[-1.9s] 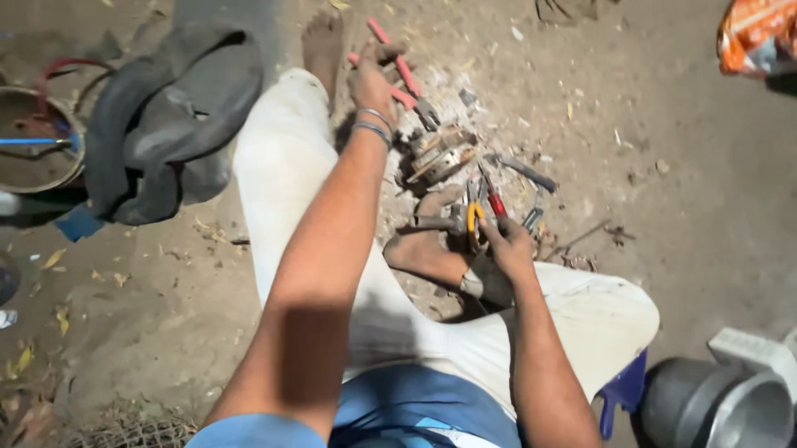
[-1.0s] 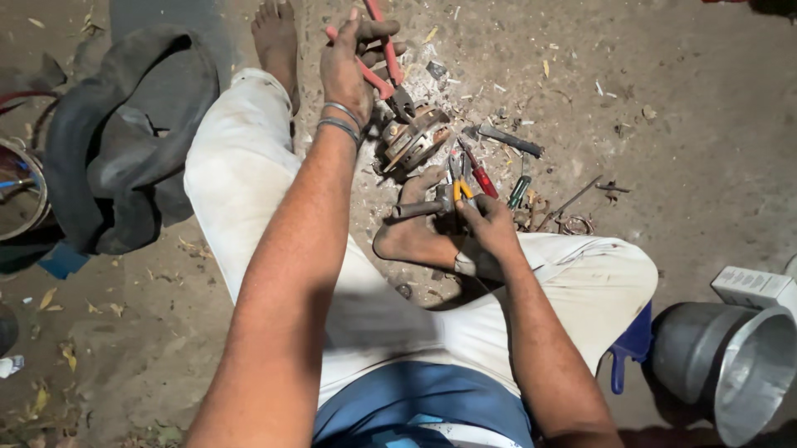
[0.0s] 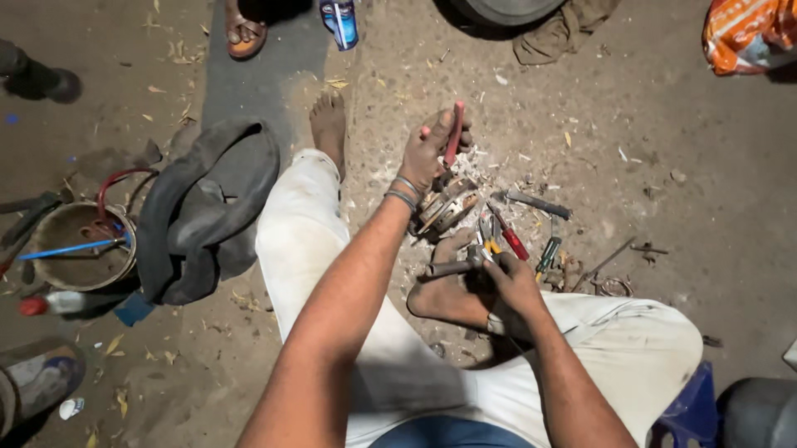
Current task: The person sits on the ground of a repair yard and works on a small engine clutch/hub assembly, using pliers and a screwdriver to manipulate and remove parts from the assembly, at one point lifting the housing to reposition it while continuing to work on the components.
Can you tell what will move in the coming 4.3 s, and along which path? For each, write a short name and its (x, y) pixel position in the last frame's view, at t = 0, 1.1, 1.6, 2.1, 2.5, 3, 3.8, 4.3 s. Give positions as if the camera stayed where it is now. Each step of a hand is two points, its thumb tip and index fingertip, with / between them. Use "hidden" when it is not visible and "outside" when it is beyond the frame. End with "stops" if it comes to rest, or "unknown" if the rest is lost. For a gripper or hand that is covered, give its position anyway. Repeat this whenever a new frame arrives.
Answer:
red-handled cutting pliers: (450, 147) (455, 173) (454, 167) (451, 170) (453, 171) (456, 175) (458, 174) (454, 163)
left hand: (448, 108)/(468, 112) (438, 126)/(458, 140) (437, 123)/(454, 133) (435, 126)/(453, 134) (435, 128)/(452, 140) (435, 131)/(451, 140) (445, 129)/(461, 153) (452, 120)/(466, 132)
right hand: (483, 259)/(492, 261) (492, 260)/(498, 261) (488, 233)/(485, 231) (487, 225)/(481, 230) (465, 230)/(469, 223) (471, 224)/(466, 228) (492, 255)/(513, 253) (485, 258)/(501, 254)

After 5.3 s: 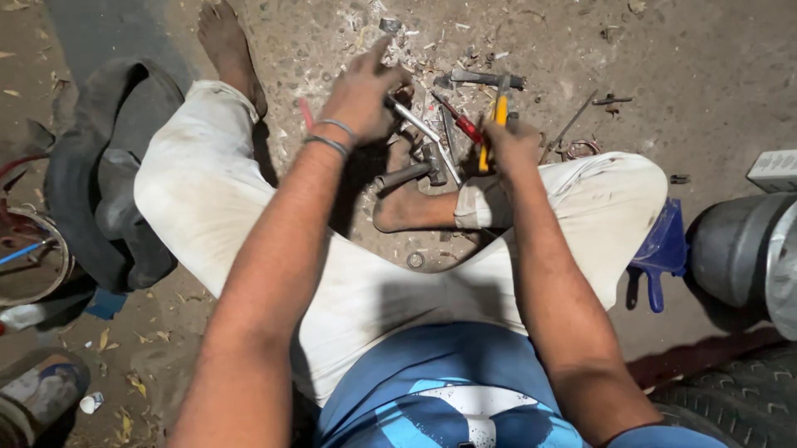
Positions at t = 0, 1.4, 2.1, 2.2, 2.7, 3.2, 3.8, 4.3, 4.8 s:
round metal hub assembly with shaft: (387, 102) (391, 103) (377, 96) (369, 92) (381, 99) (390, 96) (392, 101) (389, 99) (386, 91)
yellow-handled pliers: (494, 122) (466, 160) (441, 118) (442, 119) (465, 97) (465, 91) (541, 121) (455, 126) (444, 125)
red-handled screwdriver: (463, 123) (463, 123) (463, 123) (463, 123) (463, 123) (463, 123) (463, 123) (463, 123) (461, 104)
left hand: (380, 114)/(397, 84) (389, 108)/(408, 100) (384, 112)/(390, 67) (377, 114)/(368, 48) (394, 129)/(347, 86) (406, 116)/(398, 64) (404, 106)/(410, 84) (403, 103)/(407, 83) (406, 102)/(403, 78)
right hand: (486, 120)/(489, 125) (449, 148)/(444, 154) (424, 128)/(424, 123) (422, 125)/(423, 121) (443, 105)/(441, 94) (435, 111)/(435, 92) (498, 111)/(508, 108) (445, 144)/(458, 133) (453, 93)/(471, 91)

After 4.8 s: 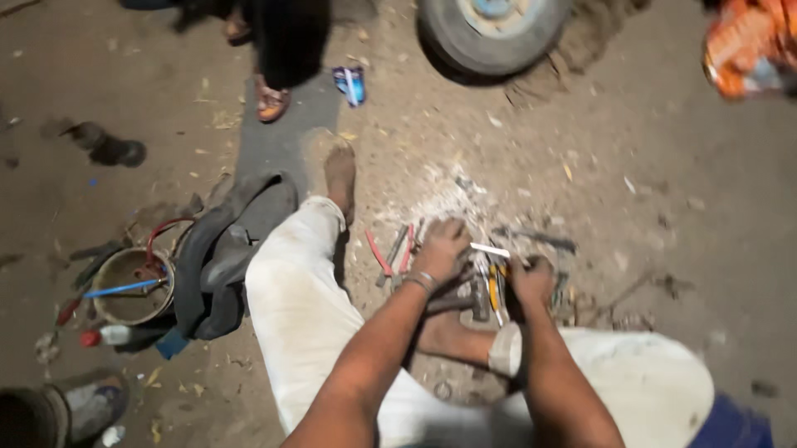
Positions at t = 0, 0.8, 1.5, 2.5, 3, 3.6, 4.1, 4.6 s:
red-handled screwdriver: (518, 263) (536, 229) (542, 228) (511, 281) (506, 280) (506, 273) (499, 303) (488, 306)
left hand: (468, 255)/(469, 237) (470, 245)/(470, 234) (480, 244)/(484, 232) (484, 247)/(480, 241) (485, 247)/(481, 239) (482, 247)/(480, 239) (478, 247)/(480, 238) (466, 253)/(480, 241)
right hand: (511, 255)/(527, 256) (523, 236)/(512, 248) (517, 233)/(521, 235) (507, 294)/(503, 297) (502, 297)/(496, 303) (494, 280)/(502, 279) (488, 271)/(486, 269) (507, 244)/(499, 249)

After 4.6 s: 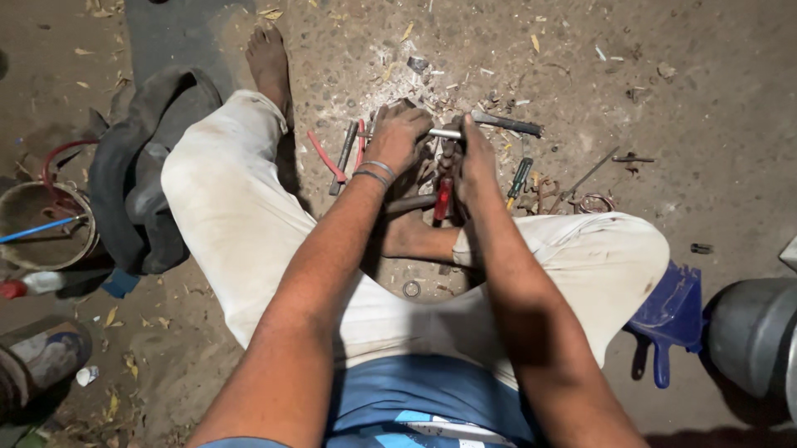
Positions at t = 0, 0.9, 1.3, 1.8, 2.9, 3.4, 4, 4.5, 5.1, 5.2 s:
round metal hub assembly with shaft: (406, 129) (389, 131) (394, 117) (399, 110) (397, 120) stops
red-handled screwdriver: (443, 195) (430, 195) (435, 183) (460, 174) (509, 149) (521, 123) (521, 130) (535, 119) (516, 99) (524, 95)
left hand: (417, 140)/(431, 124) (411, 153)/(412, 103) (412, 154)/(420, 95) (405, 150)/(416, 92) (416, 120)/(416, 114) (419, 119)/(423, 116) (413, 120)/(421, 116) (410, 128)/(418, 124) (410, 131)/(424, 118) (411, 130)/(424, 118)
right hand: (460, 123)/(452, 131) (441, 132)/(441, 136) (440, 127)/(441, 138) (434, 137)/(439, 140) (483, 148)/(496, 146) (511, 135)/(512, 122) (510, 133)/(518, 130) (522, 119)/(593, 91) (501, 108)/(562, 65) (505, 104)/(568, 63)

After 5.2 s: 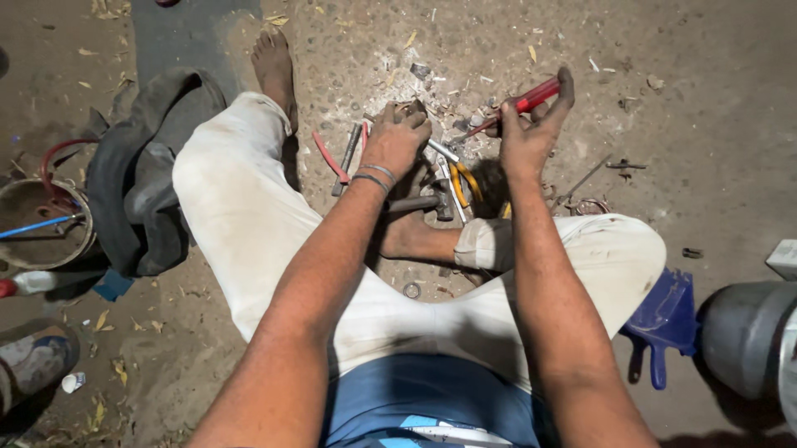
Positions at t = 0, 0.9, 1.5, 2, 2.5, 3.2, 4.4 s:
round metal hub assembly with shaft: (405, 127) (405, 129) (407, 121) (388, 101) (389, 115) (387, 108) (384, 110)
red-handled screwdriver: (523, 103) (486, 88) (481, 77) hidden hidden hidden (470, 80)
left hand: (415, 136)/(427, 125) (418, 130)/(420, 125) (421, 132)/(421, 123) (518, 70)/(523, 39) (535, 49)/(531, 47) (532, 59)/(526, 57) (403, 152)/(397, 83)
right hand: (505, 111)/(564, 75) (459, 99)/(467, 102) (444, 118)/(443, 120) (429, 118)/(443, 108) (417, 121)/(431, 104) (402, 121)/(415, 111) (414, 127)/(424, 132)

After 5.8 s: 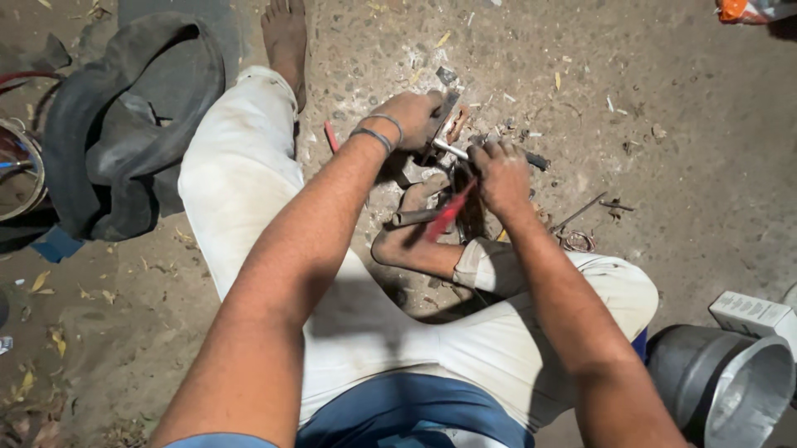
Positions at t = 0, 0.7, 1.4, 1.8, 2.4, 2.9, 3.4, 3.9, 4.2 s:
yellow-handled pliers: (468, 182) (468, 182) (468, 182) (468, 182) (468, 182) (481, 173) (494, 163) (533, 214) (545, 228)
red-handled screwdriver: (450, 214) (442, 219) (429, 205) (431, 213) (435, 219) stops
left hand: (431, 135)/(435, 116) (422, 154)/(428, 125) (446, 160)/(471, 136) (450, 153)/(466, 136) (451, 147)/(469, 135) (448, 155)/(467, 135) (449, 153)/(467, 133) (447, 146)/(463, 132) (446, 158)/(455, 145)
right hand: (477, 166)/(472, 145) (463, 174)/(468, 165) (453, 166)/(462, 152) (452, 167)/(473, 144) (454, 177)/(477, 180) (448, 180)/(464, 193) (509, 165)/(505, 170) (526, 227)/(546, 216) (532, 223)/(566, 221)

